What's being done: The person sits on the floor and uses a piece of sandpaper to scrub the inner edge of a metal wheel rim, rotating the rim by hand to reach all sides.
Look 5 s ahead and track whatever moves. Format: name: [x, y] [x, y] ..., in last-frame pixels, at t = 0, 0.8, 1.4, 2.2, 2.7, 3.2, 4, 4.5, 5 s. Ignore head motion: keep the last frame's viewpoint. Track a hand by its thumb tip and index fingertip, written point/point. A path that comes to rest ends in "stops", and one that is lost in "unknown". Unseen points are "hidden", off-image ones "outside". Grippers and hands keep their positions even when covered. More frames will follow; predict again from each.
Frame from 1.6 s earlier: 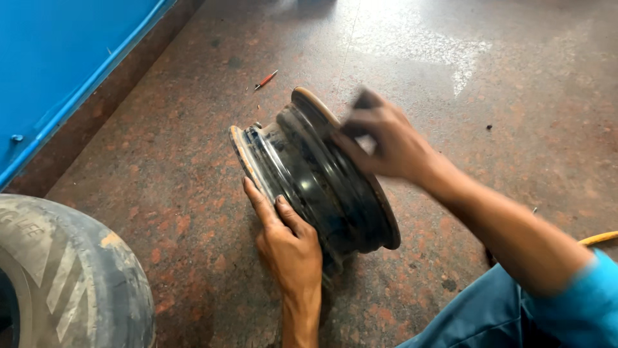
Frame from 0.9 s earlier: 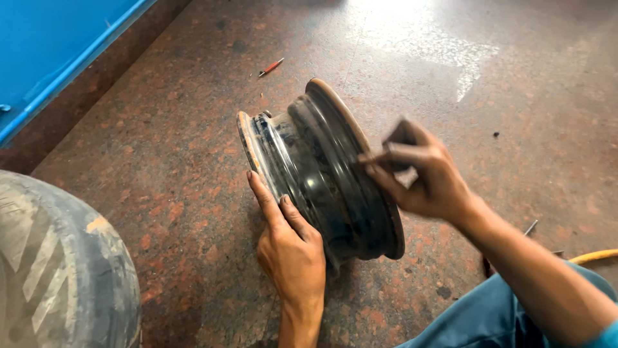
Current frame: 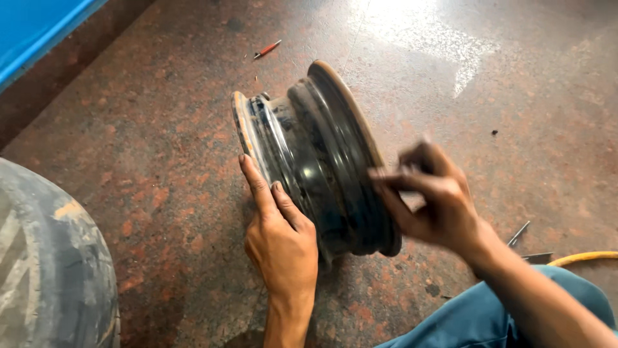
small piece of sandpaper: [370, 177] [361, 154] [327, 89] [359, 139] [334, 107] [351, 134] [360, 154] [376, 150] [384, 210]
left hand: [280, 187]/[237, 158] [283, 191]/[241, 163] [282, 194]/[242, 167] [280, 187]/[241, 158] [279, 186]/[238, 162] [280, 189]/[240, 160] [284, 192]/[244, 165] [284, 191]/[247, 165] [287, 183]/[250, 153]
right hand: [376, 182]/[370, 173] [362, 149]/[358, 145] [335, 90]/[339, 87] [366, 146]/[367, 147] [344, 109]/[342, 108] [360, 135]/[358, 137] [377, 166]/[369, 156] [377, 150]/[386, 156] [395, 220]/[393, 211]

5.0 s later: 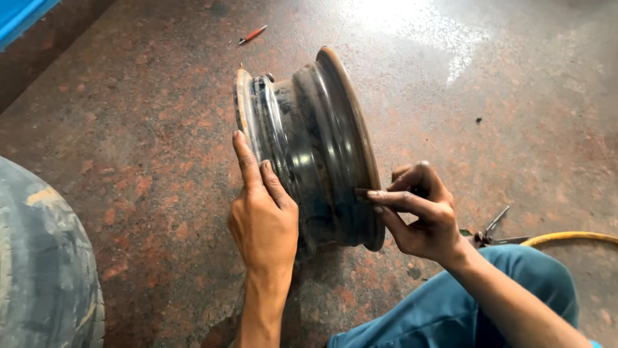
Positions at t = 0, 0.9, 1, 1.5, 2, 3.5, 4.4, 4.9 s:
black metal wheel rim: [309, 155] [330, 150] [329, 152] [328, 151] [327, 166] [327, 173] [325, 169] [317, 160]
small piece of sandpaper: [362, 195] [372, 120] [365, 106] [374, 144] [373, 165] [341, 101] [369, 136] [369, 180]
left hand: [269, 169]/[232, 138] [301, 172]/[303, 189] [302, 167]/[302, 183] [298, 162]/[298, 178] [286, 156]/[242, 126] [283, 166]/[252, 135] [282, 163]/[252, 129] [271, 140]/[241, 108]
right hand: [373, 206]/[371, 196] [377, 116]/[381, 118] [377, 109]/[372, 106] [378, 150]/[374, 145] [379, 172]/[377, 164] [353, 99]/[351, 101] [375, 148]/[372, 150] [381, 189]/[380, 184]

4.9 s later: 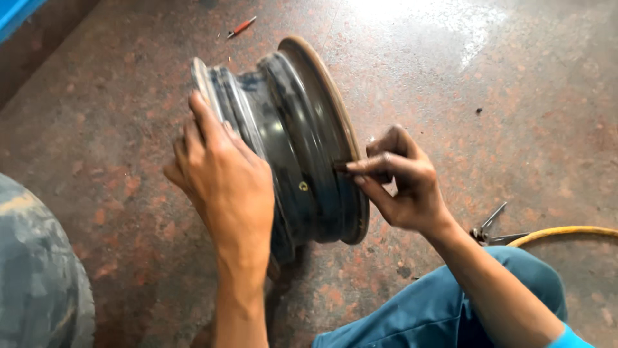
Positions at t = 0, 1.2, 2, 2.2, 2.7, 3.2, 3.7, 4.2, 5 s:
black metal wheel rim: [285, 151] [283, 154] [288, 159] [293, 156] [291, 157] [292, 156] [292, 131] [293, 145] [288, 137]
small piece of sandpaper: [341, 169] [337, 174] [335, 158] [310, 82] [328, 104] [353, 174] [320, 51] [325, 92] [324, 96]
left hand: [231, 131]/[194, 98] [229, 131]/[196, 98] [239, 155]/[204, 122] [251, 177]/[211, 142] [246, 163]/[210, 131] [240, 135]/[212, 104] [272, 204]/[269, 212] [262, 168]/[258, 181] [248, 157]/[245, 173]
right hand: [354, 179]/[354, 173] [346, 182]/[347, 179] [352, 164]/[349, 158] [318, 79]/[317, 85] [334, 108]/[331, 108] [358, 181]/[359, 177] [333, 52]/[326, 50] [334, 98]/[331, 95] [337, 101]/[332, 103]

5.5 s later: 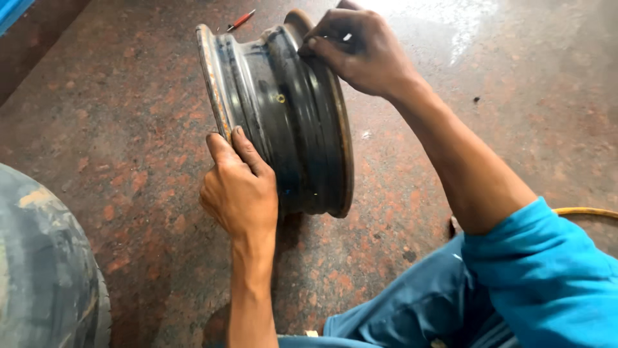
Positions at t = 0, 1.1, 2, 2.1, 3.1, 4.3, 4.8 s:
black metal wheel rim: [278, 118] [288, 143] [290, 134] [295, 136] [290, 133] [297, 137] [295, 166]
small piece of sandpaper: [305, 49] [330, 105] [349, 152] [354, 150] [332, 94] [320, 58] [344, 135]
left hand: [241, 129]/[238, 147] [227, 95]/[220, 112] [226, 81]/[217, 98] [230, 81]/[219, 97] [227, 74]/[218, 94] [237, 92]/[229, 107] [241, 159]/[247, 179]
right hand: [314, 44]/[316, 41] [343, 105]/[335, 100] [353, 152]/[350, 147] [361, 154]/[354, 149] [344, 101]/[351, 110] [334, 57]/[332, 56] [357, 147]/[356, 141]

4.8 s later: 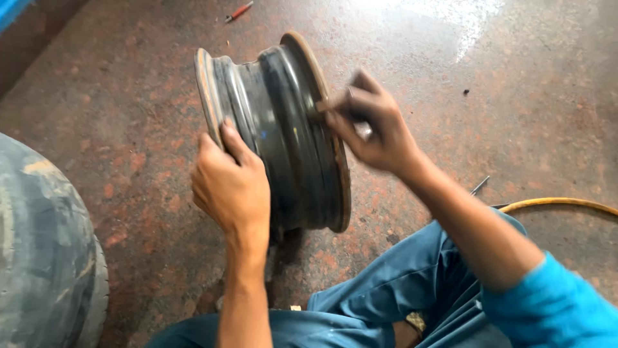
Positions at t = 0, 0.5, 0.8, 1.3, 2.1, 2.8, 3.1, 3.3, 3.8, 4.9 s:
black metal wheel rim: [276, 137] [286, 138] [287, 138] [285, 142] [283, 134] [286, 124] [285, 114] [281, 107] [286, 110] [288, 116]
small piece of sandpaper: [318, 112] [328, 126] [329, 135] [317, 96] [311, 69] [332, 113] [325, 83] [348, 111] stops
left hand: [230, 128]/[235, 149] [236, 109]/[239, 134] [234, 113]/[240, 139] [236, 126]/[238, 151] [240, 131]/[244, 156] [237, 100]/[239, 124] [270, 119]/[272, 139] [272, 119]/[272, 141] [277, 125]/[277, 144] [291, 152]/[288, 166]
right hand: [329, 122]/[328, 117] [337, 130]/[336, 130] [342, 143]/[339, 137] [324, 94]/[319, 98] [319, 79]/[316, 83] [342, 125]/[329, 113] [331, 95]/[330, 80] [348, 146]/[352, 109] [344, 133]/[345, 100] [352, 148]/[353, 119]

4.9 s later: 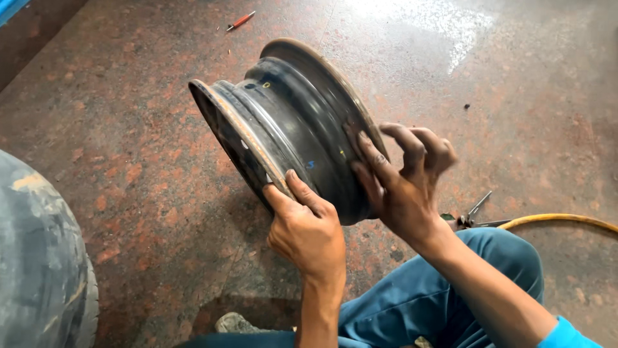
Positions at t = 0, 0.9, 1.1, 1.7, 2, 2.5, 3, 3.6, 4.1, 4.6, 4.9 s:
black metal wheel rim: [292, 133] [287, 144] [295, 150] [298, 153] [274, 128] [286, 131] [282, 123] [282, 139] [278, 130] [264, 128] [259, 125]
small piece of sandpaper: [354, 133] hidden hidden hidden hidden [356, 154] [354, 150] [352, 146] [348, 128] [337, 135] [329, 116]
left hand: [294, 174]/[288, 188] [313, 205]/[312, 221] [324, 222]/[324, 239] [323, 222]/[323, 237] [279, 170]/[267, 177] [275, 152]/[272, 172] [278, 170]/[282, 180] [251, 120]/[264, 151] [253, 126]/[270, 152] [245, 135]/[207, 125] [238, 122]/[185, 105]
right hand: [358, 171]/[362, 141] [299, 149]/[314, 85] [294, 130]/[311, 81] [263, 99]/[282, 65] [317, 170]/[340, 108] [334, 202]/[358, 144] [259, 76]/[278, 36] [332, 200]/[354, 144] [326, 175]/[347, 121] [327, 180]/[341, 130] [314, 167]/[331, 111]

